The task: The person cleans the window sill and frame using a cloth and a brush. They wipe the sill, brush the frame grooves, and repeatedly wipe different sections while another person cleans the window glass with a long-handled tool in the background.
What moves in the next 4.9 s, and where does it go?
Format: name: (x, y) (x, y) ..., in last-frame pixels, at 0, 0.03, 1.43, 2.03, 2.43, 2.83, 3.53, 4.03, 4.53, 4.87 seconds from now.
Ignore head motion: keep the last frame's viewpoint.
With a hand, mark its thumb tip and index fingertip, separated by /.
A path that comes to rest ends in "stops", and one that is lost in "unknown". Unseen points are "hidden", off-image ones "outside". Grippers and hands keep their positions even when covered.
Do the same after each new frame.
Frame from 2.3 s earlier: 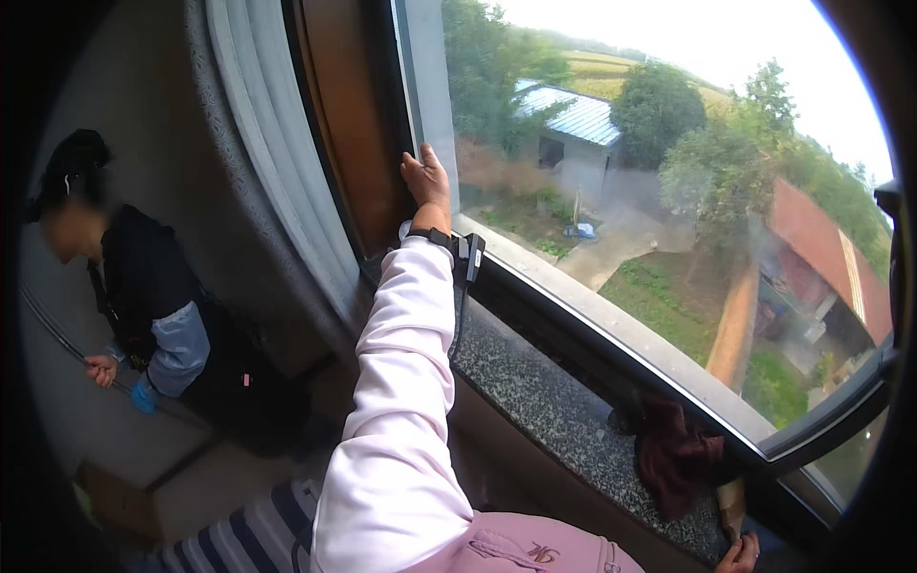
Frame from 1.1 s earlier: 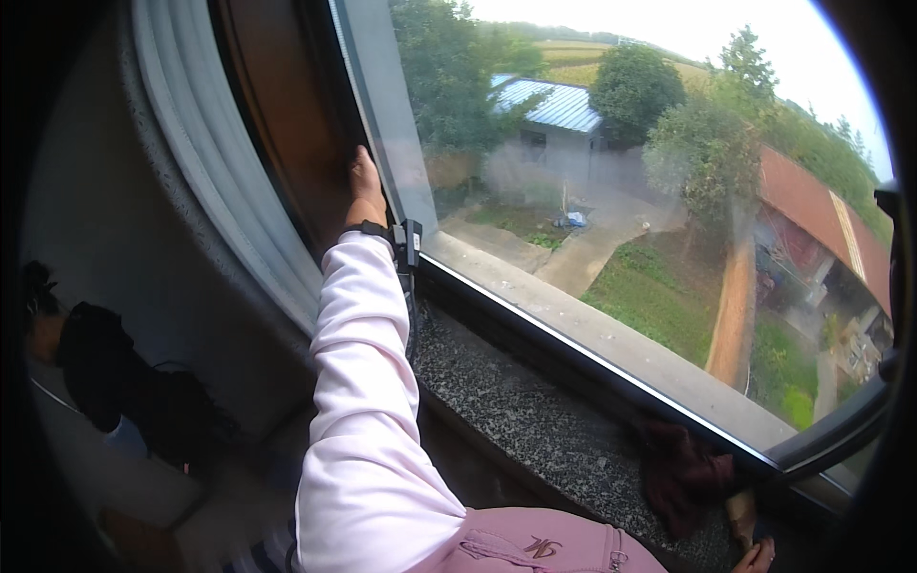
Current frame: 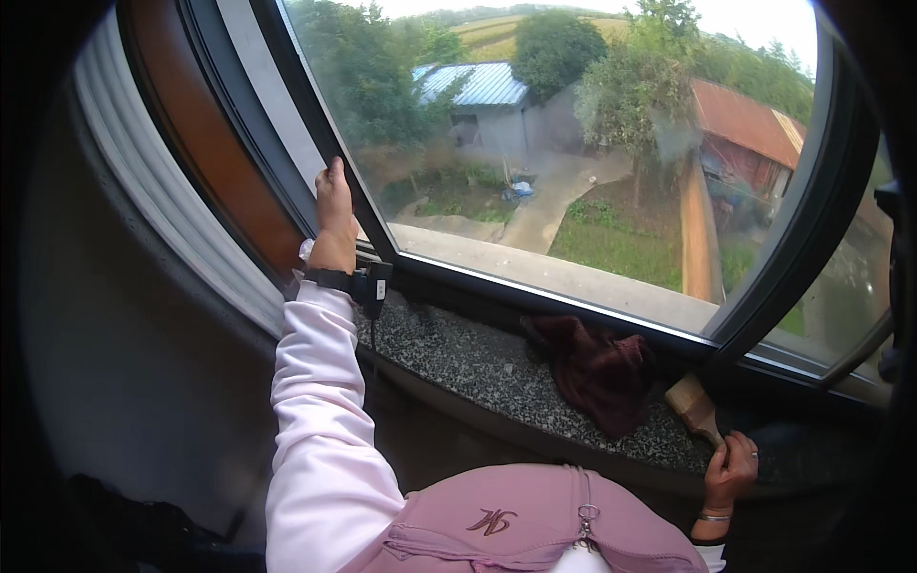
wooden-handled paint brush: (698, 411) (696, 410) (691, 410) (687, 412) (706, 417) (725, 412) (714, 415) (712, 383) (658, 310) (541, 270)
maroon cloth: (599, 370) (599, 370) (599, 370) (604, 383) (537, 369) (422, 335) (418, 349) (420, 345) (396, 331) (398, 329)
dark-framed sliding window pane: (559, 158) (564, 156) (841, 324) (511, 211) stops
left hand: (330, 157)/(336, 167) (337, 157)/(341, 166) (762, 298)/(724, 204) (638, 382)/(651, 340) (534, 391)/(551, 370) (429, 356)/(433, 330) (421, 371)/(426, 342) (428, 370)/(432, 340) (403, 357)/(404, 329) (406, 359)/(408, 331)
right hand: (723, 447)/(729, 439) (722, 447)/(728, 439) (713, 444)/(723, 431) (711, 450)/(721, 434) (725, 462)/(737, 443) (770, 427)/(780, 411) (722, 428)/(734, 415) (720, 389)/(726, 377) (644, 297)/(663, 309) (526, 260)/(542, 273)

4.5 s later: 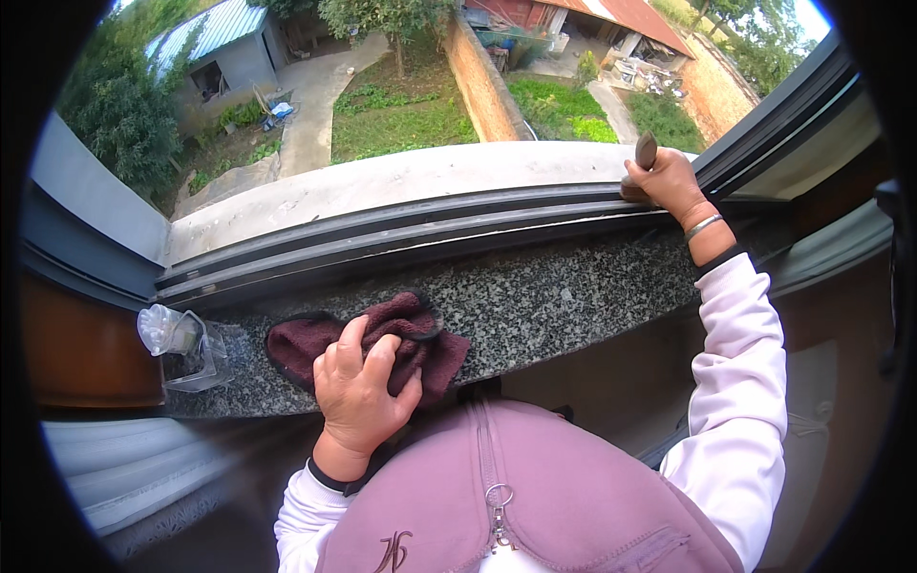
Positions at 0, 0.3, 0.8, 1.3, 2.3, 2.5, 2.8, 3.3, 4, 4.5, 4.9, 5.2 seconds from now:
wooden-handled paint brush: (639, 172) (533, 166) (309, 190) (237, 202) (653, 156) (620, 155) (472, 151) (232, 199) (561, 121) (655, 170) (507, 166) (281, 199)
left hand: (411, 371)/(394, 339) (419, 371)/(405, 338) (430, 366)/(413, 340) (428, 362)/(411, 335) (407, 367)/(396, 337) (410, 366)/(398, 337) (421, 366)/(407, 337) (437, 372)/(420, 340) (406, 363)/(395, 335) (400, 365)/(389, 337) (417, 363)/(403, 334) (432, 362)/(414, 337)
right hand: (623, 163)/(638, 169) (508, 160)/(526, 169) (289, 195)/(305, 204) (211, 221)/(236, 213) (646, 146)/(650, 151) (611, 148)/(618, 154) (454, 146)/(463, 155) (215, 204)/(230, 208) (549, 113)/(555, 116) (646, 162)/(651, 173) (488, 161)/(504, 179) (261, 208)/(282, 216)

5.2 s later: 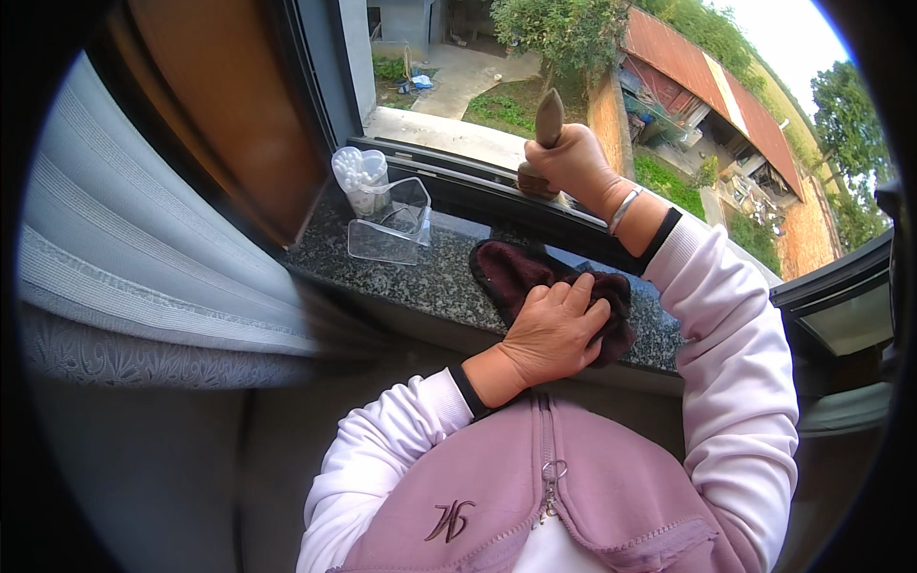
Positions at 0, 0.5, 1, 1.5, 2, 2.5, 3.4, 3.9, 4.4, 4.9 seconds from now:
wooden-handled paint brush: (543, 149) (498, 108) (719, 190) (767, 283) (693, 225) (477, 128) (708, 163) (771, 292) (731, 259) (548, 161)
left hand: (595, 335)/(602, 307) (590, 336)/(601, 302) (574, 327)/(585, 298) (566, 328)/(580, 299) (581, 330)/(591, 302) (594, 340)/(605, 306) (575, 329)/(586, 299) (563, 326)/(579, 298) (570, 328)/(584, 299) (594, 333)/(601, 304)
right hand: (524, 145)/(533, 162) (478, 93)/(489, 108) (719, 178)/(715, 179) (769, 272)/(767, 282) (687, 213)/(686, 229) (460, 124)/(470, 136) (711, 158)/(701, 144) (774, 288)/(773, 285) (729, 250)/(724, 252) (531, 150)/(534, 154)

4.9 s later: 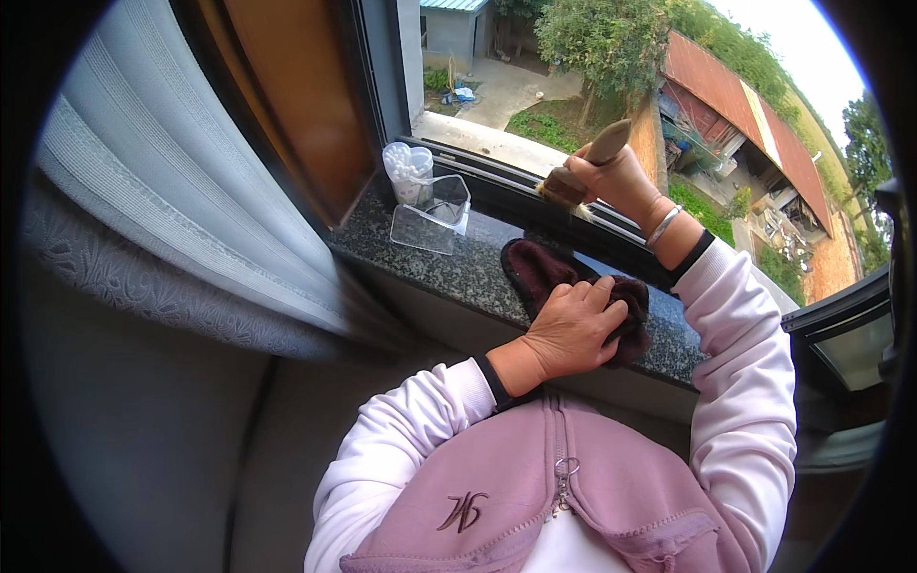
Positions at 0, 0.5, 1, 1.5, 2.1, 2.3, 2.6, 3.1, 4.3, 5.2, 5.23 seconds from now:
wooden-handled paint brush: (579, 172) (509, 108) (519, 140) (452, 75) (439, 96) (438, 96) (509, 116) (466, 127) (484, 120) (440, 113) (434, 123)
left hand: (611, 337)/(620, 309) (612, 344)/(620, 315) (594, 339)/(602, 310) (588, 341)/(600, 306) (584, 336)/(595, 302) (581, 337)/(592, 303) (583, 336)/(592, 304) stops
right hand: (564, 160)/(567, 164) (497, 86)/(504, 98) (497, 138)/(508, 145) (440, 62)/(441, 67) (422, 109)/(429, 107) (423, 107)/(434, 103) (495, 123)/(505, 127) (449, 131)/(458, 130) (470, 106)/(472, 109) (434, 123)/(428, 116) (438, 126)/(434, 120)

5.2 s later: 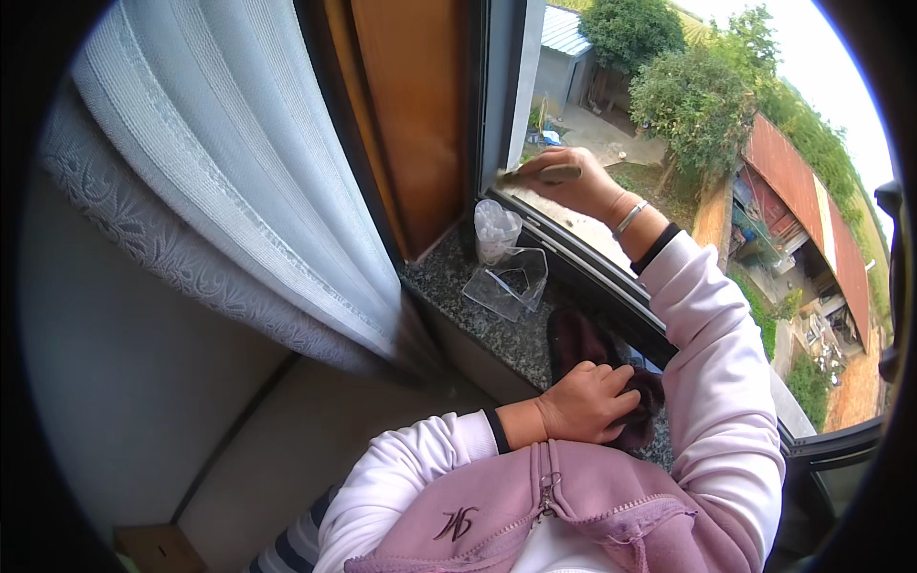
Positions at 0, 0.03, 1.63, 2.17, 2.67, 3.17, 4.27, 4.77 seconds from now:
wooden-handled paint brush: (536, 176) (528, 184) (612, 168) (561, 156) (661, 185) (705, 213) (718, 292) (745, 331)
right hand: (528, 185)/(524, 176) (531, 188)/(528, 180) (581, 165)/(588, 171) (559, 138)/(562, 142) (653, 164)/(653, 171) (683, 198)/(685, 202) (732, 284)/(730, 283) (759, 325)/(756, 322)

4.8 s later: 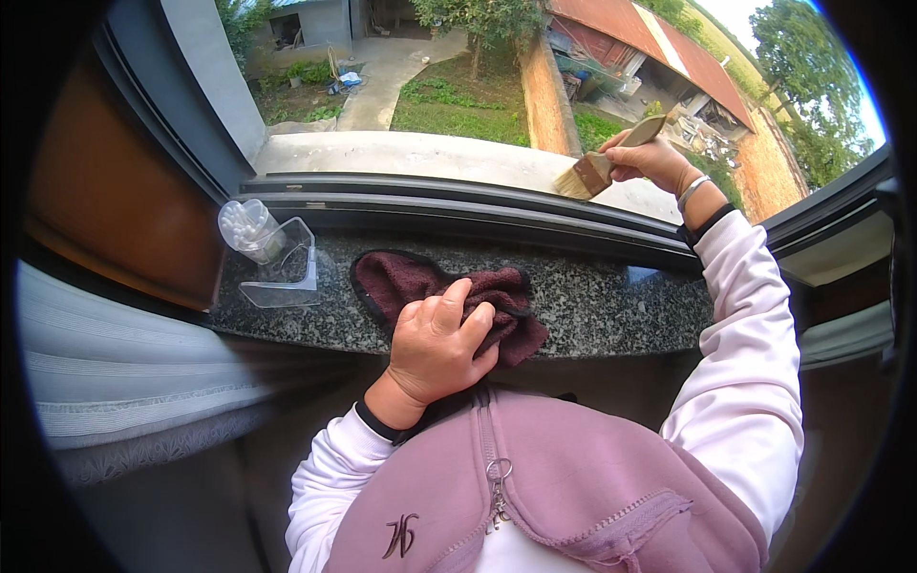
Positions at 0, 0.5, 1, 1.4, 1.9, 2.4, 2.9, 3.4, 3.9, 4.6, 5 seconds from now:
wooden-handled paint brush: (603, 163) (653, 157) (590, 121) (706, 183) (679, 197) (640, 136) (665, 147) (606, 160) (642, 162) (665, 275) (643, 276)
right hand: (617, 151)/(612, 149) (663, 155)/(659, 153) (602, 113)/(593, 109) (698, 168)/(699, 168) (678, 190)/(677, 196) (651, 128)/(644, 125) (659, 138)/(660, 137) (609, 140)/(613, 142) (631, 185)/(628, 177) (687, 279)/(682, 268) (671, 285)/(663, 272)

